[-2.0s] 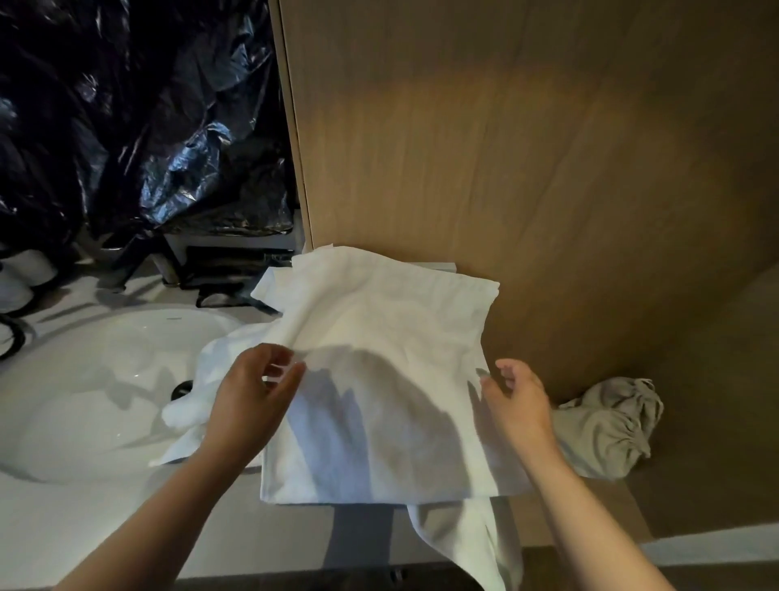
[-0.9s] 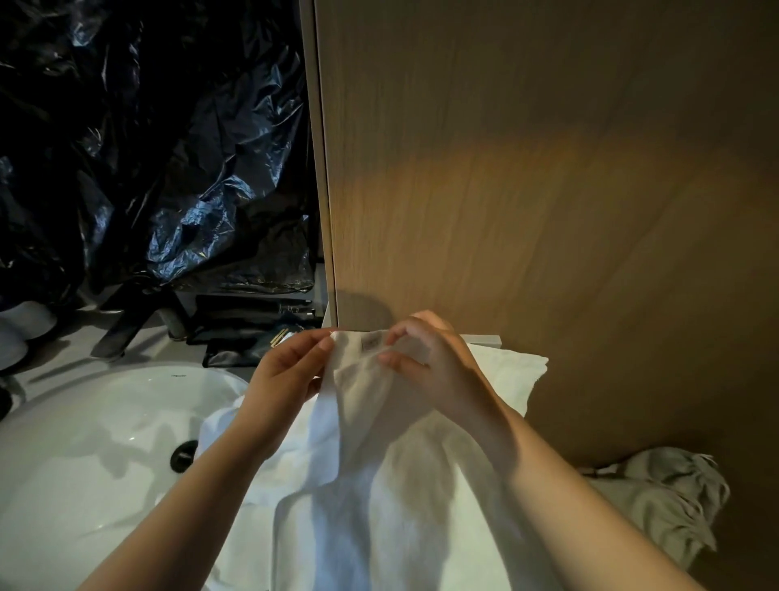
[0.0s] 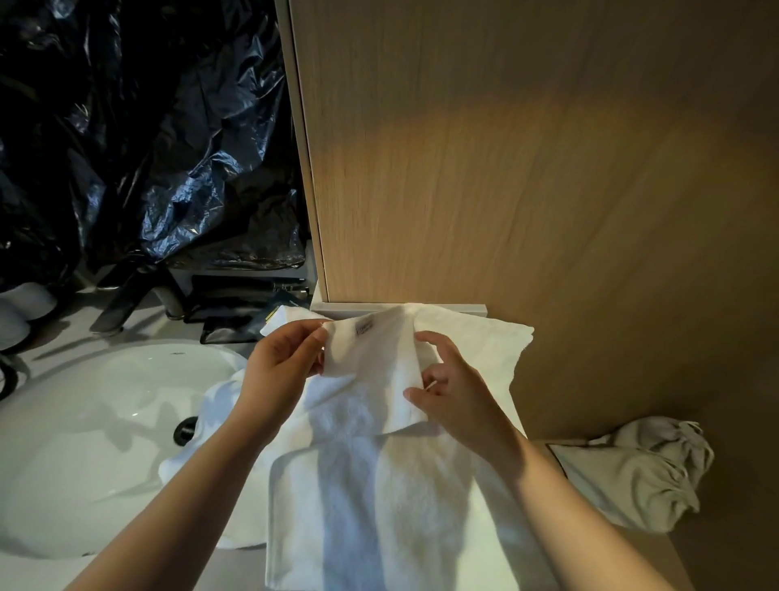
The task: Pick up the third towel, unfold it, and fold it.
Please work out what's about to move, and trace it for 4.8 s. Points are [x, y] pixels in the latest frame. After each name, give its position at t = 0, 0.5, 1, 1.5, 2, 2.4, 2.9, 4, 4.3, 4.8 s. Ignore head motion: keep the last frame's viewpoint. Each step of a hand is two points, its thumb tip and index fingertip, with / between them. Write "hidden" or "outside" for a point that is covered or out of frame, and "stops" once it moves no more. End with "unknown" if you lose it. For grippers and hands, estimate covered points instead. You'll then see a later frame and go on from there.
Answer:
white hand towel: [399, 451] [400, 450] [399, 456] [400, 460] [404, 458] [404, 446] [413, 442] [437, 379] [426, 367] [443, 391]
left hand: [323, 329]/[338, 328] [322, 326]/[333, 341] [339, 329]/[354, 332] [357, 342]/[369, 341] [322, 308]/[338, 306] [305, 278]/[323, 274] [277, 275]/[296, 270] [247, 140]/[264, 133] [350, 109]/[372, 85] [550, 218]/[570, 187]
right hand: [410, 389]/[412, 338] [408, 374]/[395, 341] [384, 339]/[391, 348] [385, 331]/[396, 352] [411, 344]/[435, 373] [487, 355]/[483, 366] [574, 351]/[566, 356] [715, 262]/[691, 273] [650, 285]/[634, 273] [584, 213]/[547, 226]

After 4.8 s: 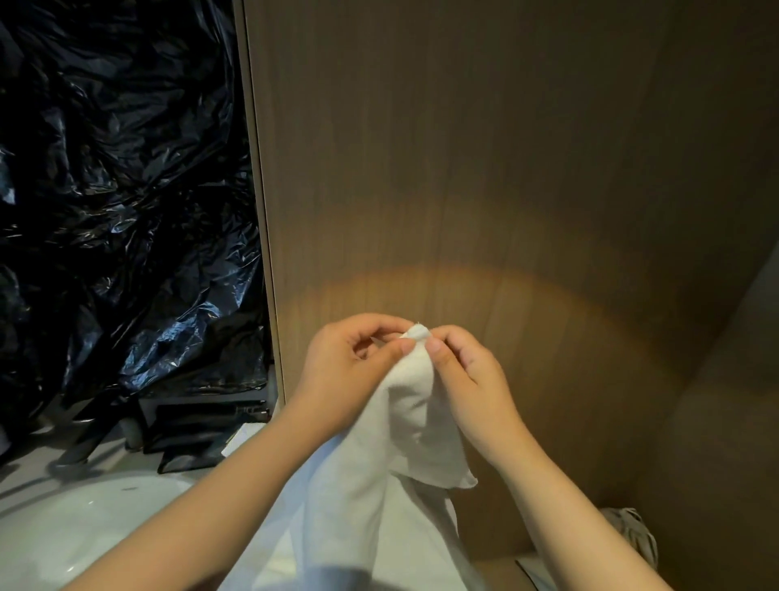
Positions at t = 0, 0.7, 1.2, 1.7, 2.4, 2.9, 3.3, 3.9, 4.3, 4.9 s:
white hand towel: [371, 469] [398, 452] [399, 444] [417, 406] [404, 380] [390, 386] [396, 418] [390, 404] [404, 406] [387, 432]
left hand: [408, 341]/[413, 326] [382, 405]/[366, 428] [326, 423]/[286, 435] [279, 319]/[271, 328] [243, 239]/[239, 232] [214, 236]/[226, 234] [238, 260]/[245, 258] [220, 244]/[227, 241] [241, 246]/[252, 241] [376, 294]/[368, 280]
right hand: [429, 337]/[413, 345] [484, 279]/[472, 298] [526, 267]/[513, 283] [570, 243]/[552, 267] [601, 242]/[580, 256] [588, 249]/[568, 258] [572, 277]/[566, 281] [579, 275]/[569, 282] [584, 269]/[583, 286] [418, 297]/[435, 294]

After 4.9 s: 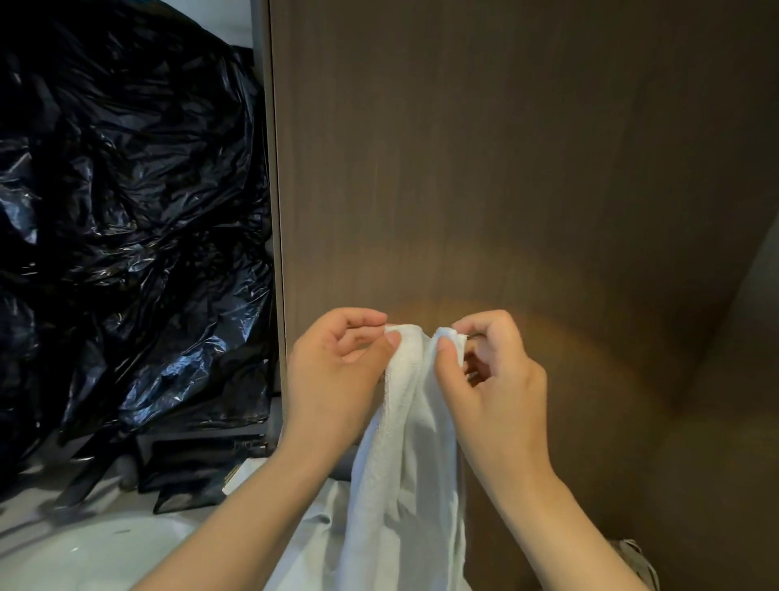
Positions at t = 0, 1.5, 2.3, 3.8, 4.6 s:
white hand towel: [408, 463] [382, 482] [352, 470] [381, 568] outside
left hand: [393, 334]/[386, 321] [395, 350]/[393, 344] [335, 341]/[333, 321] [369, 442]/[364, 437] [309, 575]/outside
right hand: [433, 337]/[450, 335] [406, 359]/[412, 366] [442, 382]/[461, 410] [383, 431]/[384, 438] [397, 422]/[404, 434]

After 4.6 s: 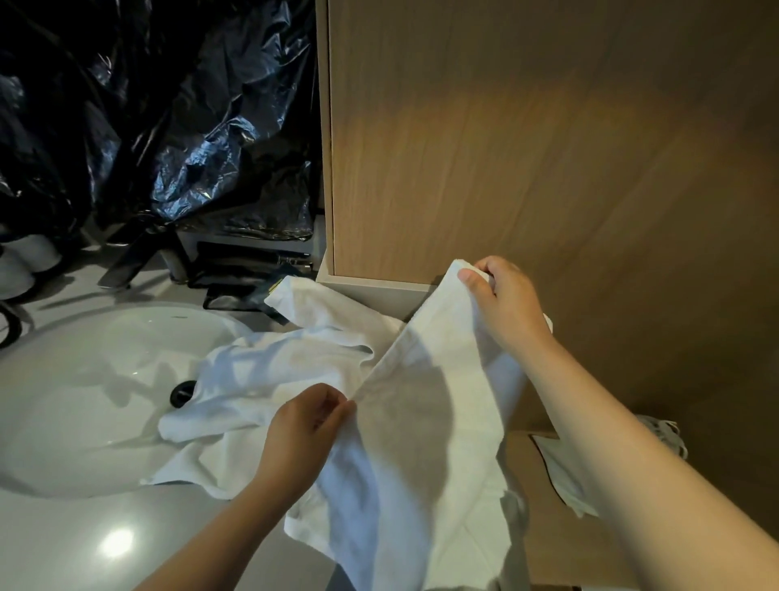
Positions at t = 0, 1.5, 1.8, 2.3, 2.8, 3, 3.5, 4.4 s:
white hand towel: [414, 439] [403, 452] [391, 439] [402, 435] [403, 412] [398, 436] [393, 448] [396, 439]
left hand: [346, 399]/[342, 419] [335, 457]/[329, 502] [293, 430]/[268, 480] [271, 433]/[255, 464] [223, 370]/[243, 369] [214, 357]/[241, 357] [265, 394]/[261, 408] [262, 392]/[238, 417]
right hand: [467, 267]/[474, 282] [468, 276]/[477, 286] [481, 274]/[491, 288] [515, 291]/[522, 312] [563, 294]/[563, 312] [568, 315]/[575, 336] [522, 357]/[519, 356] [520, 340]/[532, 333]

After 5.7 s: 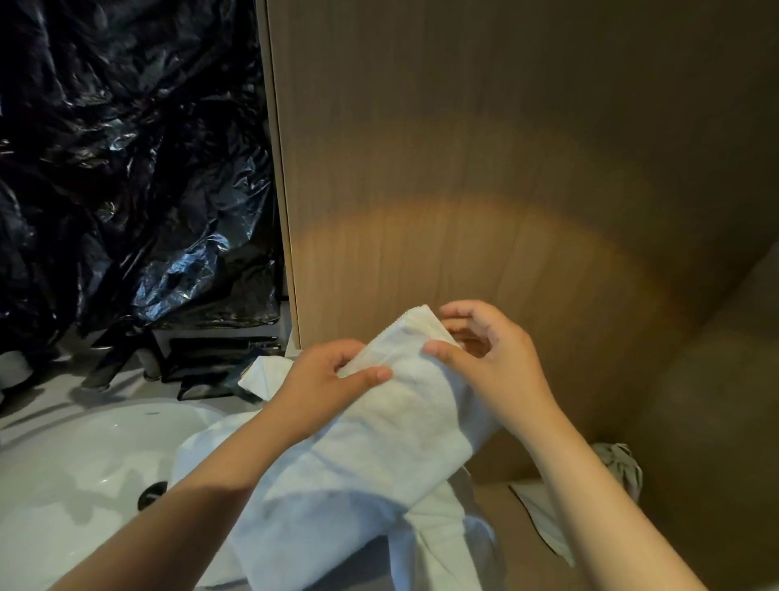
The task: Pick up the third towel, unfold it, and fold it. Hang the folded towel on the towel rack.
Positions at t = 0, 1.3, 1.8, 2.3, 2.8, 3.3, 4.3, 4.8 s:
white hand towel: [365, 445] [575, 437] hidden hidden hidden hidden hidden hidden
left hand: [386, 369]/[376, 375] [555, 301]/[501, 308] unknown
right hand: [424, 346]/[436, 314] [759, 403]/[717, 400] unknown

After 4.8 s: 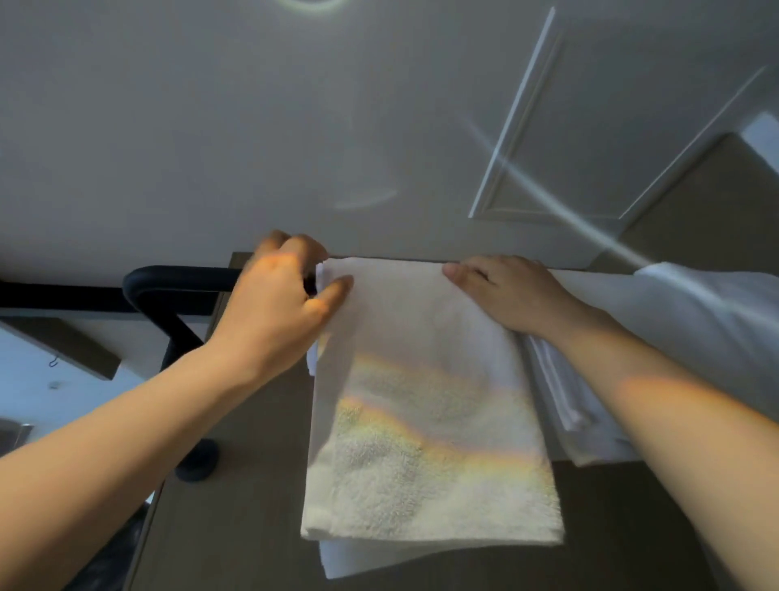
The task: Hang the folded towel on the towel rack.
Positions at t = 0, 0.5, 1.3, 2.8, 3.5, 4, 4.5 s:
white hand towel: [428, 402] [436, 405] [425, 345] [396, 347] [405, 357] [400, 373] [400, 385]
left hand: [346, 271]/[326, 261] [348, 311]/[344, 329] [356, 240]/[337, 251] [306, 327]/[368, 355] [316, 435]/[345, 415] [330, 441]/[352, 428] [303, 400]/[332, 326]
right hand: [446, 263]/[466, 291] [479, 289]/[491, 267] [502, 279]/[524, 316] [401, 437]/[383, 396] [433, 454]/[402, 451] [394, 443]/[399, 442] [310, 282]/[331, 245]

